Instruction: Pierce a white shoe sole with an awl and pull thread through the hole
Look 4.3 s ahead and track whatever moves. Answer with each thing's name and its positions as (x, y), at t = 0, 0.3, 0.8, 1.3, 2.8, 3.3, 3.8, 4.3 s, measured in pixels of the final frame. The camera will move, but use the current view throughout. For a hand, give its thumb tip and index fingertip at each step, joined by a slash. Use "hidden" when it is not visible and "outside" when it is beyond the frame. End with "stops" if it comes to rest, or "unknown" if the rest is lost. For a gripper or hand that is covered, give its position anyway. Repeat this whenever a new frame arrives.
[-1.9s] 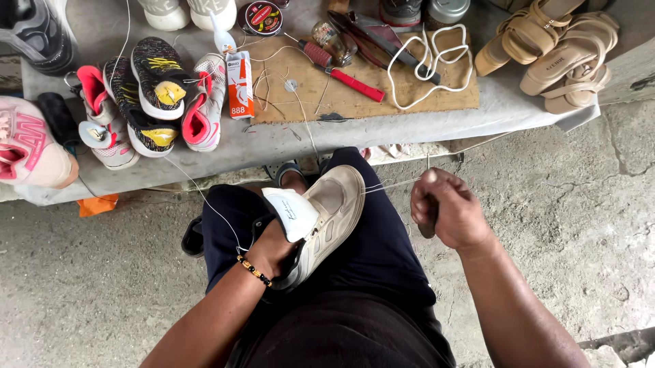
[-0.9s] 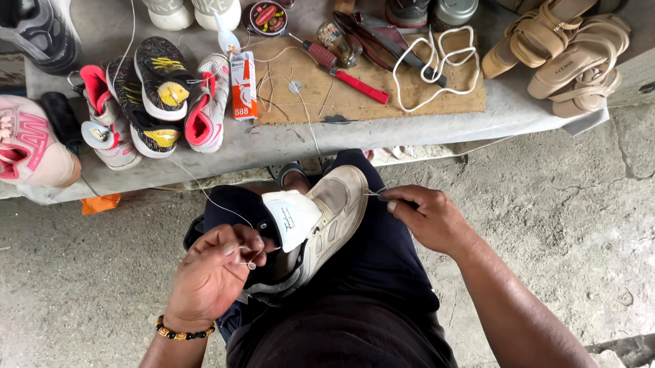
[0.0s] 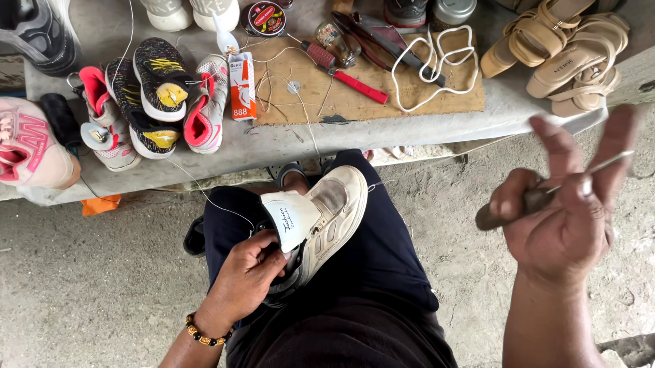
awl with dark handle: (537, 198) (401, 195) (420, 223) (384, 200) (392, 213) (391, 216) (391, 217) (385, 205)
left hand: (288, 253)/(298, 250) (286, 256)/(299, 253) (286, 258)/(281, 268) (280, 252)/(261, 271) (324, 221)/(327, 212) (316, 190)/(331, 205) (315, 192)/(333, 204) (332, 218)/(337, 212)
right hand: (577, 172)/(626, 106) (388, 199)/(381, 169) (433, 181)/(429, 208) (350, 208)/(379, 204) (391, 221)/(380, 195) (388, 217)/(372, 196) (391, 216)/(372, 201) (390, 209)/(366, 203)

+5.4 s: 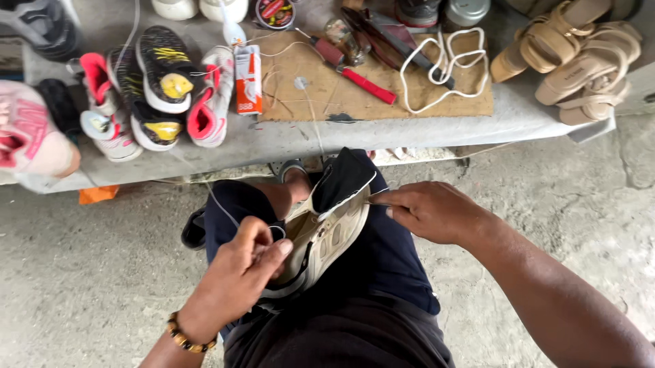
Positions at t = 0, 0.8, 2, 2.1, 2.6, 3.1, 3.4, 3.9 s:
awl with dark handle: (389, 203) (397, 211) (383, 208) (374, 207) (377, 210) (396, 204) (413, 227) (382, 208)
white stitching thread: (278, 230) (274, 240) (250, 237) (247, 244) (240, 245) (376, 192) (383, 195) (376, 192)
left hand: (286, 246)/(268, 252) (254, 250)/(255, 239) (296, 258)/(307, 258) (312, 240)/(329, 233) (320, 252)/(316, 245) (326, 231)/(326, 224) (329, 229)/(329, 217) (277, 268)/(301, 240)
right hand: (392, 210)/(370, 201) (392, 214)/(373, 204) (386, 210)/(376, 204) (370, 211)/(374, 209) (365, 212)/(378, 211) (361, 209)/(400, 210) (408, 195)/(405, 212) (348, 220)/(378, 219)

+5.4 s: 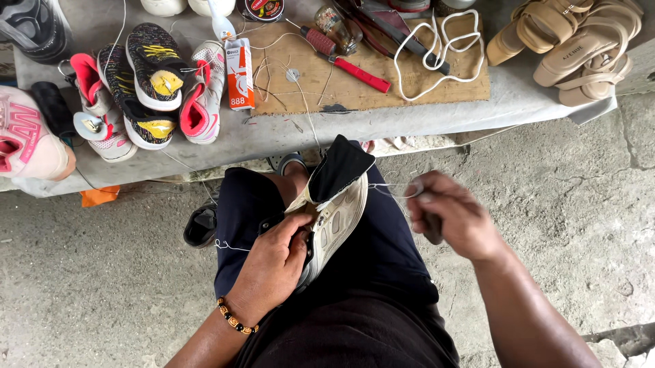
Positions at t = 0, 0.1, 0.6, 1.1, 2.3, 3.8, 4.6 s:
awl with dark handle: (432, 220) (451, 215) (436, 194) (416, 220) (408, 197) (389, 197) (385, 196)
white stitching thread: (389, 188) (398, 184) (393, 187) (380, 188) (374, 184) stops
left hand: (302, 236)/(313, 219) (303, 234)/(313, 219) (308, 245)/(297, 255) (298, 243)/(315, 219) (334, 218)/(317, 216) (335, 229)/(337, 207) (326, 218)/(326, 220)
right hand: (425, 197)/(411, 196) (459, 188)/(437, 181) (418, 185)/(411, 165) (428, 177)/(426, 199) (408, 183)/(399, 171) (394, 202)/(369, 195) (387, 196)/(370, 189)

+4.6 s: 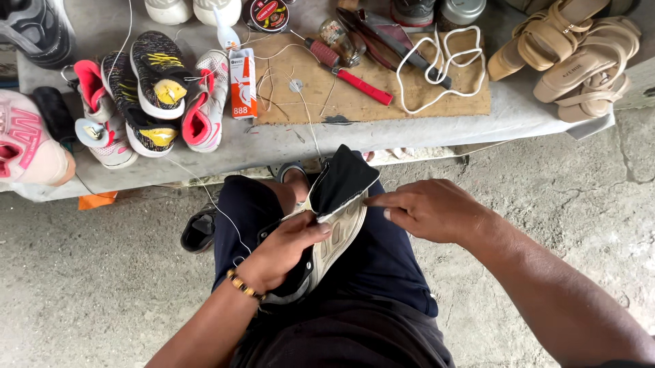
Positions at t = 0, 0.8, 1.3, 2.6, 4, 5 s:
awl with dark handle: (387, 208) (387, 209) (374, 208) (428, 220) (401, 215) (393, 202)
white stitching thread: (242, 240) (245, 232) (234, 232) (388, 196) (290, 230) (375, 193)
left hand: (327, 228)/(327, 229) (290, 254)/(303, 248) (324, 240)/(322, 235) (330, 229)/(331, 213) (291, 244)/(296, 235) (294, 251)/(310, 236)
right hand: (389, 207)/(372, 200) (390, 213)/(376, 205) (365, 206)/(378, 209) (423, 187)/(420, 210) (402, 215)/(388, 207) (381, 207)/(379, 173)

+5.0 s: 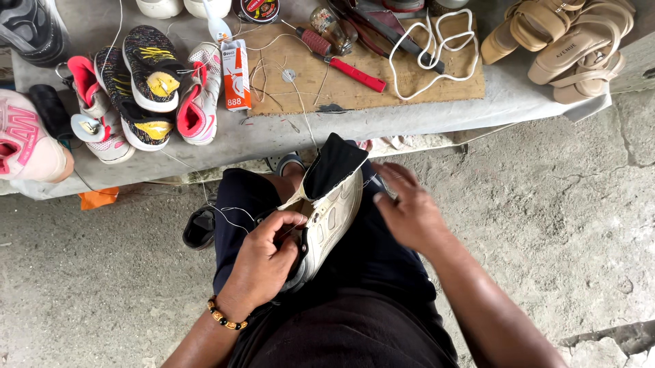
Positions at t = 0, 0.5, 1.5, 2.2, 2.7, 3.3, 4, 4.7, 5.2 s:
awl with dark handle: (388, 190) (410, 219) (393, 189) (387, 210) (386, 213) (372, 197) (381, 201) (386, 200) (366, 195)
white stitching thread: (369, 181) (378, 194) (233, 216) (370, 179) (370, 179) (370, 179) (370, 179) (296, 255) (228, 235)
left hand: (291, 240)/(305, 225) (295, 241)/(308, 228) (294, 244)/(296, 237) (322, 221)/(323, 210) (323, 222)/(326, 207) (324, 222)/(325, 211) (314, 228)/(310, 223) (280, 268)/(287, 263) (323, 217)/(336, 200)
right hand: (376, 195)/(374, 162) (411, 181)/(386, 182) (368, 188)/(375, 179) (387, 213)/(372, 194) (387, 214)/(371, 199) (381, 196)/(360, 193) (381, 201)/(364, 196) (385, 204)/(369, 193) (363, 199)/(369, 201)

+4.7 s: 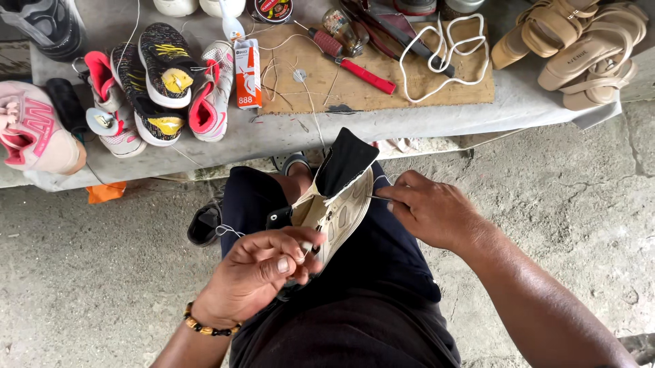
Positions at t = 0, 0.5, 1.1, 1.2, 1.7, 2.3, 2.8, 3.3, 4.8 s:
awl with dark handle: (395, 201) (374, 196) (386, 197) (396, 193) (426, 208) (386, 199) (402, 201) (403, 206) (409, 197)
white stitching thread: (306, 251) (236, 232) (376, 185) (380, 185) (386, 186) (294, 222) (298, 228) (299, 228) (377, 189)
left hand: (291, 264)/(298, 259) (331, 217)/(344, 200) (338, 216)/(339, 205) (337, 213)/(338, 204) (338, 210)/(341, 203) (268, 237)/(279, 233) (261, 226)/(257, 242) (272, 225)/(270, 229) (301, 244)/(310, 220)
right hand: (394, 205)/(378, 193) (371, 199)/(377, 201) (363, 198)/(397, 204) (363, 198)/(404, 204) (414, 178)/(414, 192) (366, 202)/(376, 190) (393, 203)/(382, 197) (398, 206)/(385, 199) (386, 192)/(385, 179)

